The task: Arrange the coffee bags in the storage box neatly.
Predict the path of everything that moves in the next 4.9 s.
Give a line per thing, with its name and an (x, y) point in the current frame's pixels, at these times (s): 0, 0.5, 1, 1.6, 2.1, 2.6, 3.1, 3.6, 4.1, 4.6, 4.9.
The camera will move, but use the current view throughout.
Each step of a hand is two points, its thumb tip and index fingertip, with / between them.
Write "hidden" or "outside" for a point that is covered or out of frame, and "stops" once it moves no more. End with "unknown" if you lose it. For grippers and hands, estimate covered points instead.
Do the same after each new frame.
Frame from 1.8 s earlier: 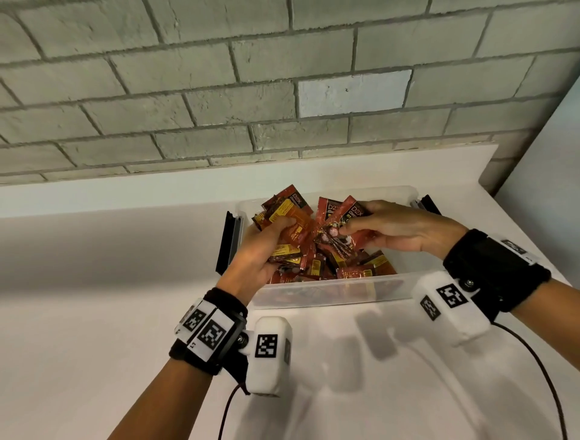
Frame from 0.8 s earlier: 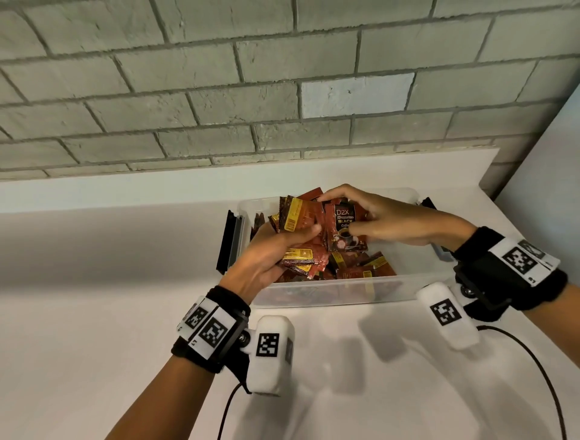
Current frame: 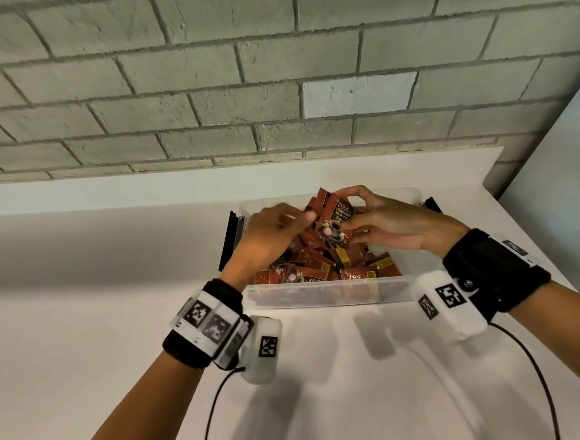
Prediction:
first bunch of red coffee bags: (330, 218) (340, 218) (347, 210) (379, 202) (400, 216) (396, 222) (391, 229) (391, 238) (385, 239) (366, 219) (365, 217)
left hand: (311, 216)/(305, 217) (311, 207)/(319, 211) (342, 219)/(343, 204) (374, 223)/(365, 211) (371, 280)/(399, 263) (342, 274)/(362, 258) (346, 275)/(373, 250) (338, 275)/(354, 255) (341, 272)/(357, 253) (340, 273)/(362, 254) (340, 273)/(355, 257)
right hand: (341, 230)/(329, 201) (353, 231)/(337, 209) (349, 217)/(335, 182) (368, 199)/(372, 204) (386, 216)/(382, 218) (386, 221)/(373, 204) (390, 219)/(382, 221) (397, 232)/(382, 237) (388, 255)/(385, 260) (403, 238)/(402, 239) (402, 240)/(404, 242)

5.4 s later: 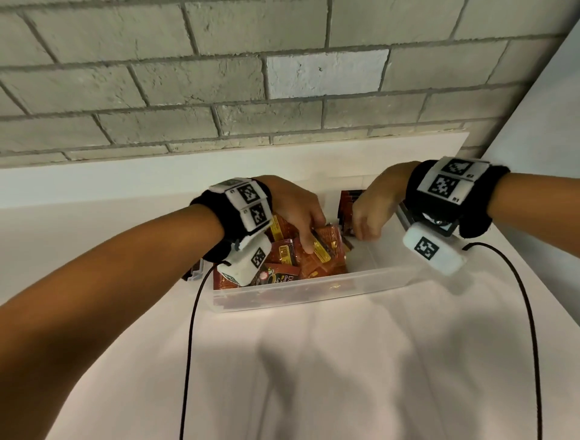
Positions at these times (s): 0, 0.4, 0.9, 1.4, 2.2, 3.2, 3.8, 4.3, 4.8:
first bunch of red coffee bags: (349, 213) (372, 216) (372, 216) (372, 216) (372, 216) (372, 216) hidden hidden hidden
second bunch of red coffee bags: (317, 249) (285, 215) (277, 183) (281, 200) (281, 209) (293, 226) (293, 221) (303, 224) (308, 231)
left hand: (316, 252)/(317, 244) (285, 217)/(293, 208) (272, 187)/(277, 173) (282, 203)/(295, 187) (294, 210)/(290, 174) (309, 235)/(305, 201) (296, 217)/(286, 192) (300, 224)/(296, 208) (296, 210)/(303, 207)
right hand: (370, 241)/(378, 242) (355, 257)/(368, 242) (285, 175)/(292, 141) (282, 192)/(285, 169) (298, 190)/(314, 168) (332, 200)/(305, 172) (336, 216)/(329, 211) (343, 204)/(325, 200) (332, 224)/(314, 213)

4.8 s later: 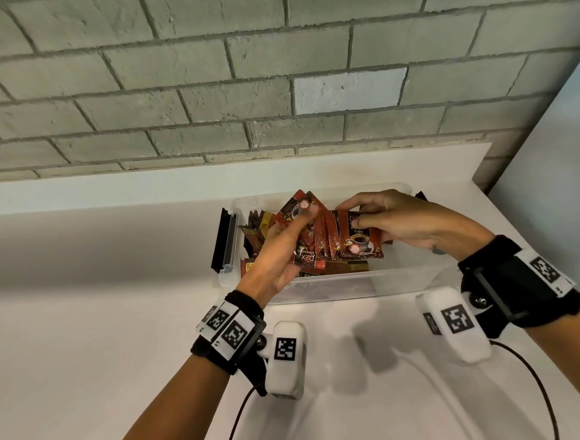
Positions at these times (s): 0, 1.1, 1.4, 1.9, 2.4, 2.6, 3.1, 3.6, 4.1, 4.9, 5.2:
second bunch of red coffee bags: (328, 231) (334, 218) (347, 220) (351, 233) (349, 218) (351, 216) (335, 218) (335, 230) (336, 222) (380, 215) (382, 223)
left hand: (317, 211)/(324, 210) (308, 213)/(313, 207) (321, 219)/(315, 214) (335, 237)/(335, 230) (299, 204)/(305, 204) (314, 202)/(314, 197) (353, 225)/(362, 210) (346, 227)/(359, 225) (355, 231)/(365, 218) (387, 223)/(391, 223) (368, 248)/(366, 231)
right hand: (351, 225)/(334, 215) (365, 210)/(351, 201) (376, 196)/(357, 189) (355, 209)/(335, 207) (366, 205)/(349, 201) (356, 197)/(342, 194) (336, 195)/(324, 185) (331, 278)/(294, 204) (333, 248)/(312, 200) (379, 215)/(371, 212) (377, 226)/(371, 220)

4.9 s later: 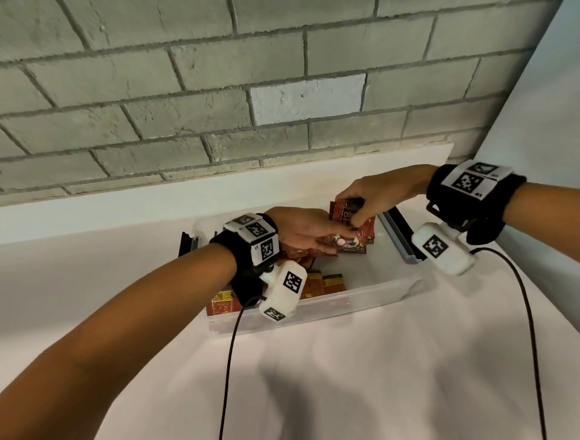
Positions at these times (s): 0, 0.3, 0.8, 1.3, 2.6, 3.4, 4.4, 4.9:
second bunch of red coffee bags: (350, 229) (352, 233) (356, 242) (362, 246) (356, 240) (355, 246) (339, 261) (339, 261)
left hand: (357, 237)/(362, 235) (340, 263)/(338, 243) (333, 265)/(313, 262) (354, 265)/(330, 269) (329, 250)/(318, 257) (308, 261)/(318, 246) (279, 262)/(279, 254) (259, 256)/(272, 246)
right hand: (348, 229)/(340, 226) (348, 239)/(342, 232) (353, 250)/(339, 228) (353, 244)/(339, 221) (375, 261)/(383, 268) (367, 262)/(369, 273) (301, 290)/(294, 290) (275, 258)/(279, 275)

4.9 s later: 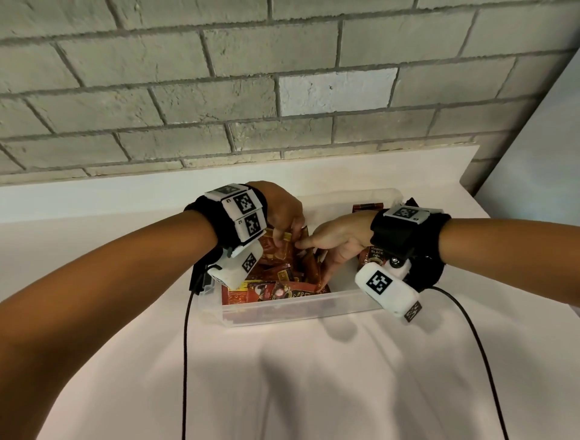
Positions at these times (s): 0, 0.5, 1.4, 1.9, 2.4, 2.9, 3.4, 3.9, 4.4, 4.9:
third bunch of red coffee bags: (279, 247) (259, 244) (238, 224) (275, 232) (287, 219) (295, 210) (199, 222) (212, 228) (212, 227) (283, 233)
left hand: (279, 248)/(292, 239) (267, 250)/(282, 245) (240, 203)/(251, 192) (259, 197)/(283, 213) (294, 220)/(281, 193) (303, 209)/(297, 204) (203, 222)/(188, 208) (216, 228)/(200, 209) (218, 227)/(204, 209) (289, 242)/(270, 209)
right hand: (296, 251)/(299, 268) (297, 246)/(301, 262) (328, 201)/(323, 210) (341, 229)/(314, 222) (350, 176)/(343, 173) (318, 171)/(313, 176) (318, 253)/(313, 256) (322, 264)/(302, 249) (316, 263)/(300, 256) (305, 232)/(309, 224)

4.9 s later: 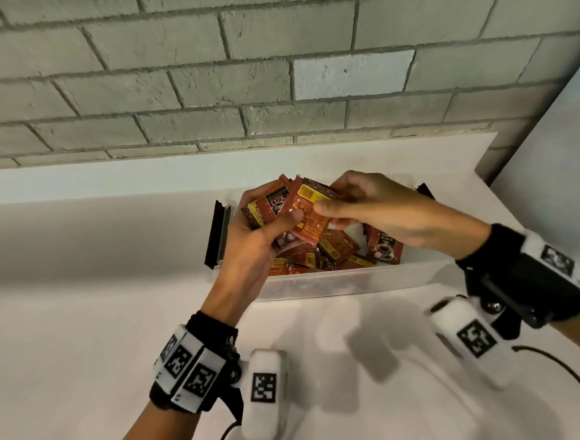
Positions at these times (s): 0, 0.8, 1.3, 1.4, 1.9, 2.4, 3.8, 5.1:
third bunch of red coffee bags: (295, 210) (328, 238) (322, 227) (324, 228) (323, 226) (331, 221) (341, 237) (329, 228)
left hand: (300, 218)/(282, 187) (314, 212)/(328, 201) (330, 238)/(320, 202) (333, 238)/(322, 202) (329, 241)/(317, 206) (310, 225)/(312, 200) (339, 250)/(317, 193) (289, 214)/(269, 193)
right hand: (316, 208)/(320, 203) (316, 215)/(334, 216) (352, 209)/(351, 209) (350, 227)/(346, 221) (374, 194)/(358, 177) (369, 204)/(368, 199) (359, 229)/(358, 215) (358, 222)/(351, 210)

